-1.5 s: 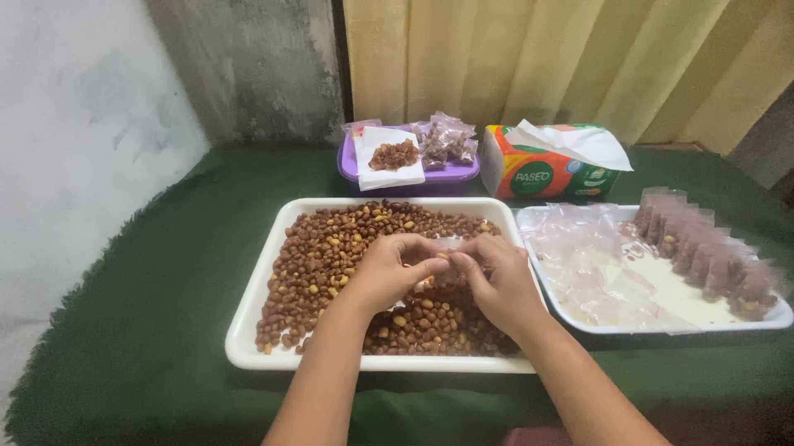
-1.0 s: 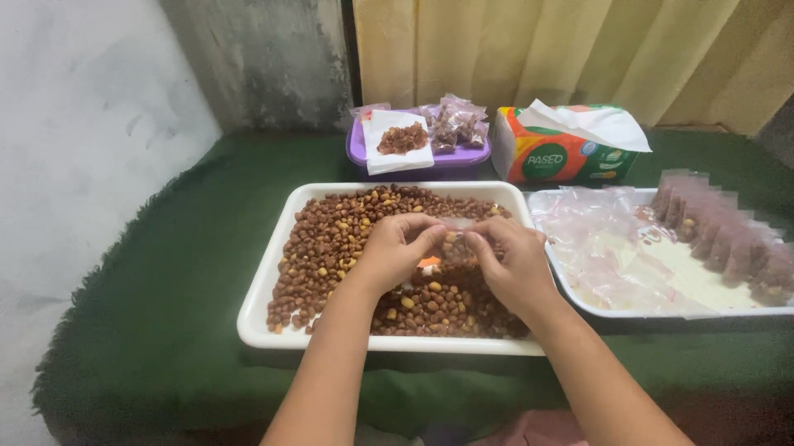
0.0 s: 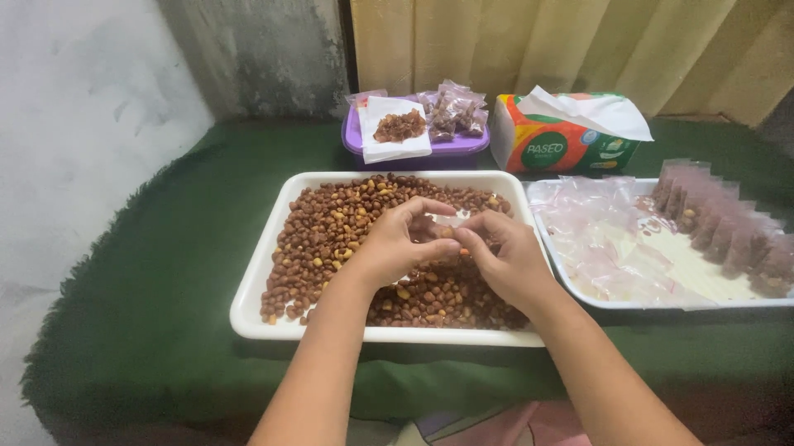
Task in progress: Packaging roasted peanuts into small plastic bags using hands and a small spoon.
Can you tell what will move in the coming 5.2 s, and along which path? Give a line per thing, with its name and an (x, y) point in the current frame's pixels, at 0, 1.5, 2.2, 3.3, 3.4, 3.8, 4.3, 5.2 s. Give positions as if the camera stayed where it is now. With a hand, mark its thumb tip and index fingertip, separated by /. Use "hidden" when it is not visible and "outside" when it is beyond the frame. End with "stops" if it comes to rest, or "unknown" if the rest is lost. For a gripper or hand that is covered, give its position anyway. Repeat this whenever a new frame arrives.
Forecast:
small clear bag of peanuts: (448, 230) (453, 231) (456, 226) (455, 232) (457, 234) (457, 238) (455, 234) (686, 233)
left hand: (459, 251)/(455, 213) (443, 218)/(443, 217) (447, 221)/(444, 217) (447, 222)/(447, 218) (447, 224)/(447, 221) (449, 227)/(449, 222) (458, 250)/(453, 210) (678, 226)/(658, 227)
right hand: (457, 233)/(454, 237) (472, 219)/(467, 218) (454, 242)/(459, 239) (471, 223)/(471, 221) (469, 225)/(467, 223) (468, 224)/(466, 228) (466, 224)/(463, 227) (734, 240)/(721, 233)

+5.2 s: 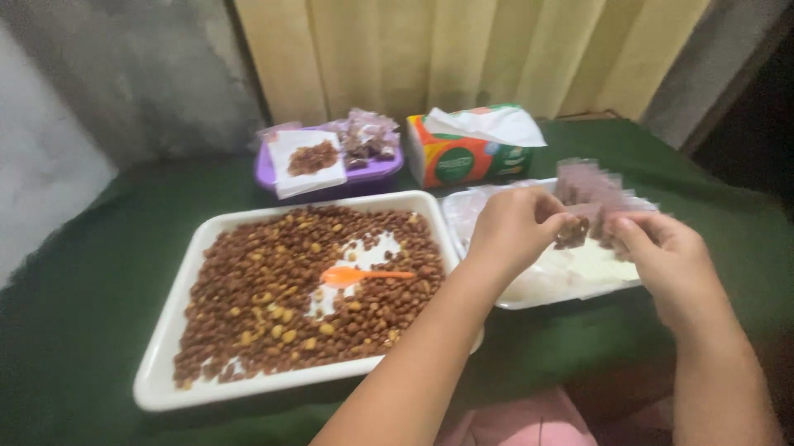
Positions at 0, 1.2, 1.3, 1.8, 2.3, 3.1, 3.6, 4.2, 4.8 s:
small clear bag of peanuts: (576, 228) (654, 229) (653, 230) (649, 232) (643, 236) (633, 243) stops
small clear plastic bag: hidden hidden hidden hidden hidden hidden (438, 198) (402, 222) (399, 223)
left hand: (567, 223)/(553, 225) (649, 208)/(629, 231) (635, 209)/(619, 219) (625, 212)/(619, 212) (580, 195)/(574, 195) (385, 215)/(387, 215) (396, 211)/(398, 214) (389, 217)/(391, 212) (383, 215)/(383, 208)
right hand: (621, 227)/(612, 222) (645, 245)/(655, 251) (644, 242)/(656, 252) (645, 243)/(657, 253) (617, 228)/(625, 226) (523, 211)/(530, 205) (436, 219)/(441, 208) (421, 222)/(424, 214) (424, 227)/(422, 237)

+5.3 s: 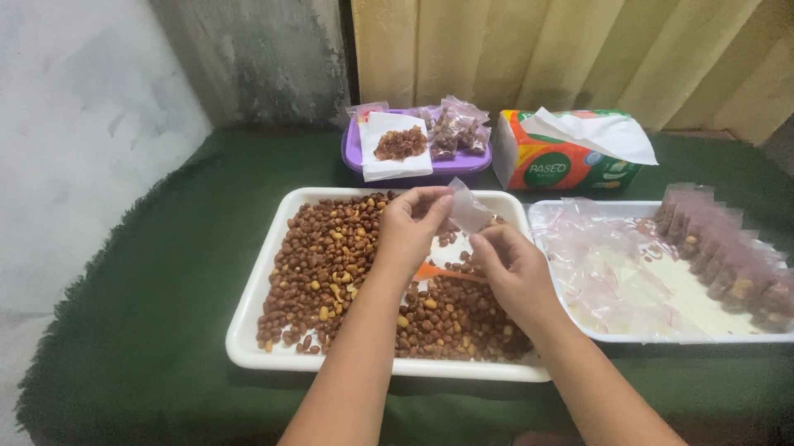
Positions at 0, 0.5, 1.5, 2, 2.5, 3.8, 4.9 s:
small clear plastic bag: (468, 208) (475, 217) (489, 225) (452, 204) (367, 196) (376, 208) (395, 225)
small orange plastic spoon: (442, 273) (442, 273) (442, 273) (442, 273) (424, 274) (415, 256) (427, 211)
left hand: (448, 199)/(447, 192) (459, 207)/(456, 198) (489, 215)/(498, 206) (468, 203)/(462, 193) (389, 196)/(372, 181) (399, 213)/(372, 195) (419, 236)/(399, 210)
right hand: (474, 241)/(471, 248) (499, 229)/(490, 256) (506, 221)/(493, 249) (470, 246)/(468, 232) (452, 276)/(453, 275) (440, 261)/(438, 259) (451, 209)/(451, 212)

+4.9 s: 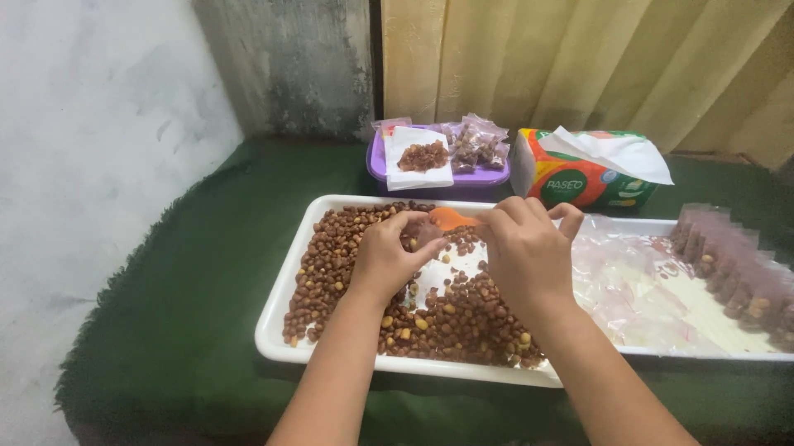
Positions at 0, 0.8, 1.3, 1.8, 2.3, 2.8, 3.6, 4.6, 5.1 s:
small clear plastic bag: (423, 233) (426, 229) (425, 228) (427, 226) (427, 227) (431, 229) (428, 207) stops
small orange plastic spoon: (457, 219) (504, 245) (504, 244) (500, 246) (500, 244) (496, 240) (486, 245) (491, 233) (501, 235)
left hand: (446, 244)/(426, 219) (442, 239)/(424, 214) (441, 237)/(423, 212) (442, 238)/(425, 210) (442, 238)/(425, 211) (446, 239)/(428, 210) (443, 214)/(426, 191) stops
right hand: (479, 219)/(479, 222) (535, 246)/(530, 253) (538, 249)/(530, 250) (533, 253)/(523, 254) (507, 253)/(506, 256) (504, 255)/(499, 254) (503, 253)/(502, 251) (525, 238)/(517, 241) (531, 242)/(521, 243)

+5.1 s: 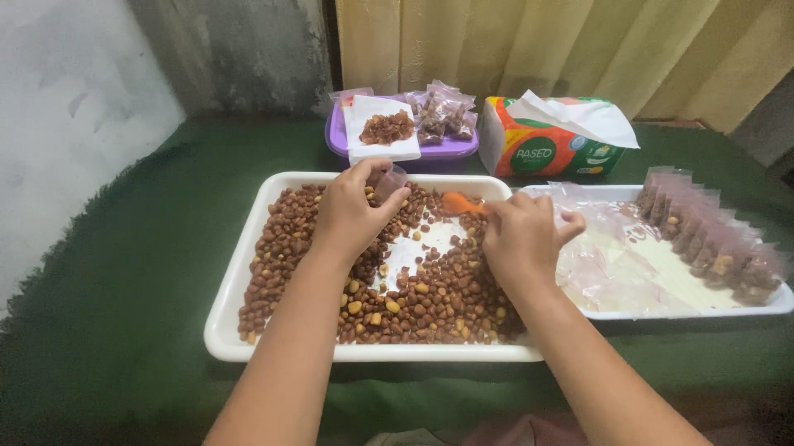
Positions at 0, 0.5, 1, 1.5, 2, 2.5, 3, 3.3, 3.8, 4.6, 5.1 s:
small clear plastic bag: (390, 183) (389, 184) (389, 185) (390, 187) (396, 190) (408, 205) (407, 204) (407, 205) (366, 171) (376, 177) (379, 178)
small orange plastic spoon: (464, 204) (460, 204) (462, 209) (439, 219) (446, 207) (452, 191) (441, 188) (435, 188) (413, 231) (432, 221) (410, 231)
left hand: (405, 193)/(388, 167) (406, 193)/(388, 168) (405, 193)/(388, 167) (406, 193)/(388, 169) (409, 197)/(393, 170) (421, 219)/(411, 191) (421, 217)/(409, 187) (423, 219)/(410, 186) (376, 170)/(366, 155) (395, 182)/(377, 161) (396, 188)/(379, 162)
right hand: (496, 213)/(486, 215) (492, 208)/(485, 211) (496, 211)/(488, 212) (475, 226)/(465, 227) (483, 214)/(475, 212) (488, 195)/(484, 196) (476, 194)/(471, 193) (474, 195)/(465, 192) (449, 223)/(440, 224) (473, 222)/(463, 222) (445, 233)/(439, 237)

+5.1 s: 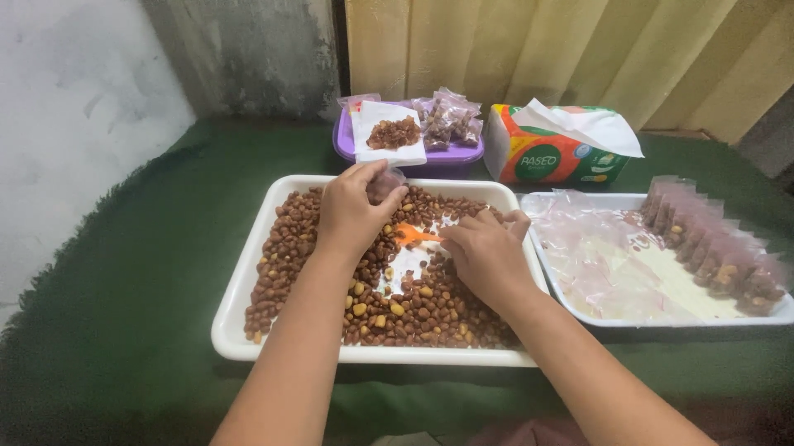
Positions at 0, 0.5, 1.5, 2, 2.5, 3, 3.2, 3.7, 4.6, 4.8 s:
small clear plastic bag: (387, 183) (387, 186) (415, 207) (406, 201) (392, 186) (393, 188) (393, 188) (393, 189) (412, 202) (412, 203)
small orange plastic spoon: (417, 235) (433, 216) (450, 194) (451, 191) (449, 220) (437, 225) (435, 226) (429, 226) (447, 189) (443, 189)
left hand: (404, 193)/(387, 167) (404, 193)/(388, 167) (430, 220)/(417, 180) (424, 213)/(409, 172) (407, 191)/(391, 166) (410, 193)/(392, 168) (410, 195)/(392, 169) (413, 195)/(394, 171) (426, 215)/(413, 173) (427, 216)/(411, 173)
right hand: (451, 238)/(445, 242) (473, 227)/(464, 227) (486, 199)/(481, 199) (488, 199)/(483, 200) (480, 222)/(479, 222) (466, 238)/(461, 236) (464, 237)/(459, 236) (463, 236)/(456, 237) (478, 201)/(479, 200) (477, 201)/(476, 201)

